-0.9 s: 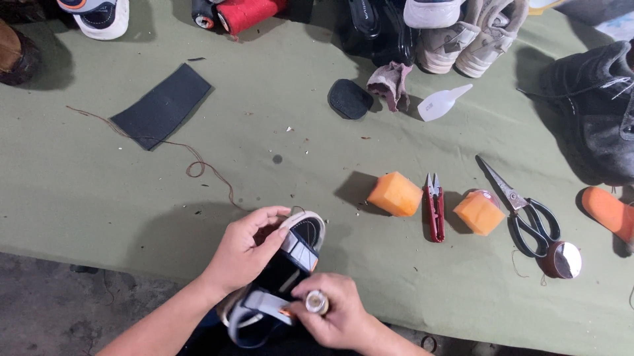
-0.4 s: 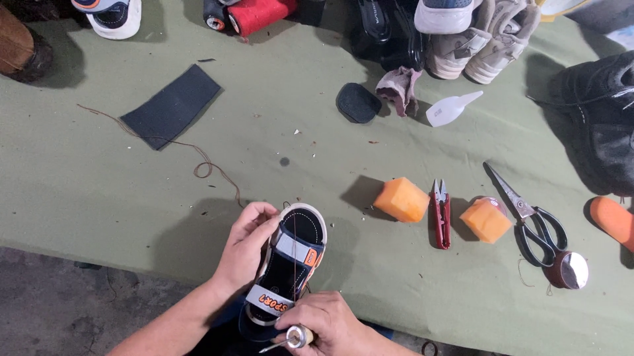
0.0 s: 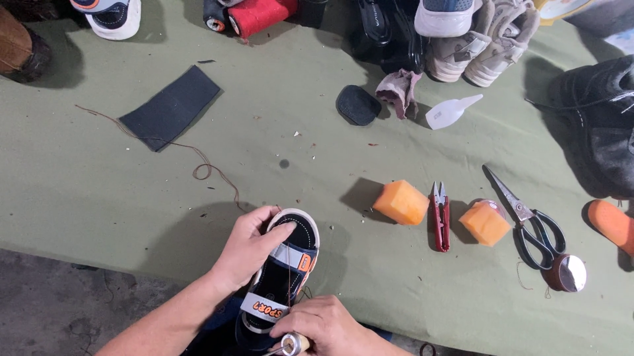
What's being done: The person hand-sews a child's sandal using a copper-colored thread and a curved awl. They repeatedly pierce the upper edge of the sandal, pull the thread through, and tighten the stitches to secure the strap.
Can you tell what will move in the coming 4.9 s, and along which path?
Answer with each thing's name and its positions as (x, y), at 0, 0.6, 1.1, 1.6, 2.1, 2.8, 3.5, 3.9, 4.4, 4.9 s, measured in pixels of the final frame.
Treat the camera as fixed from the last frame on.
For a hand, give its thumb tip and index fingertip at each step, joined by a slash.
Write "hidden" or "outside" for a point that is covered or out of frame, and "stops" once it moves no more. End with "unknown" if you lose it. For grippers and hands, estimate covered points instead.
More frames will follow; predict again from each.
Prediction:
child's navy sandal with grey straps: (280, 275) (279, 284) (279, 284) (281, 285) (283, 283) (292, 284) (290, 293) (292, 293) (292, 291) (296, 286)
wooden-handled awl: (287, 345) (323, 267) (325, 263) (326, 261) (324, 253) (325, 251) (318, 256) (322, 263) (317, 257) (320, 252)
left hand: (292, 224)/(293, 226) (283, 230)/(279, 227) (285, 231)/(280, 230) (286, 231)/(283, 230) (283, 229)/(284, 228) (289, 236)/(286, 231) (286, 244)/(276, 254) stops
right hand: (274, 345)/(276, 333) (322, 283)/(323, 258) (325, 276)/(327, 251) (328, 272)/(328, 247) (330, 269)/(322, 246) (329, 264)/(322, 243) (327, 276)/(317, 249) (325, 272)/(315, 249) (324, 271)/(313, 247) (327, 262)/(318, 245)

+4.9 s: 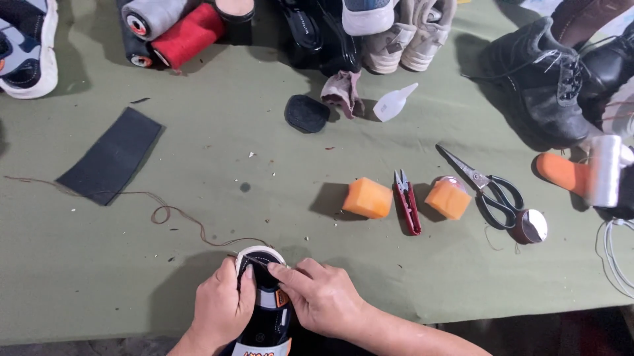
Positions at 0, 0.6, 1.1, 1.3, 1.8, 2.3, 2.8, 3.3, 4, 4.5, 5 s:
child's navy sandal with grey straps: (265, 311) (263, 322) (241, 326) (239, 329) (239, 329) (239, 329) (239, 329) (238, 333) (242, 332) (242, 325) (234, 334)
wooden-handled awl: (276, 273) (281, 279) (272, 279) (277, 281) (277, 281) (277, 281) (278, 285) (281, 292) (284, 297) (284, 291) (277, 289)
copper-colored thread: (165, 213) (165, 213) (165, 213) (153, 211) (142, 212) (144, 213) (144, 214) (142, 215) (142, 215) (142, 213) (136, 218)
left hand: (249, 272)/(239, 278) (254, 273)/(244, 282) (226, 265)/(243, 267) (216, 251)/(228, 250) (250, 238)/(246, 231) (245, 241)/(252, 238) (243, 239)/(247, 239) (248, 277)/(264, 275) (251, 278)/(260, 278) (251, 272)/(238, 255) (228, 267)/(231, 265)
right hand: (285, 281)/(273, 267) (287, 284)/(274, 269) (278, 292)/(265, 272) (285, 292)/(272, 270) (286, 293)/(271, 273) (287, 294)/(272, 272) (287, 299)/(275, 275) (287, 305)/(277, 280) (292, 310)/(282, 289) (290, 301)/(280, 281) (283, 303)/(273, 283)

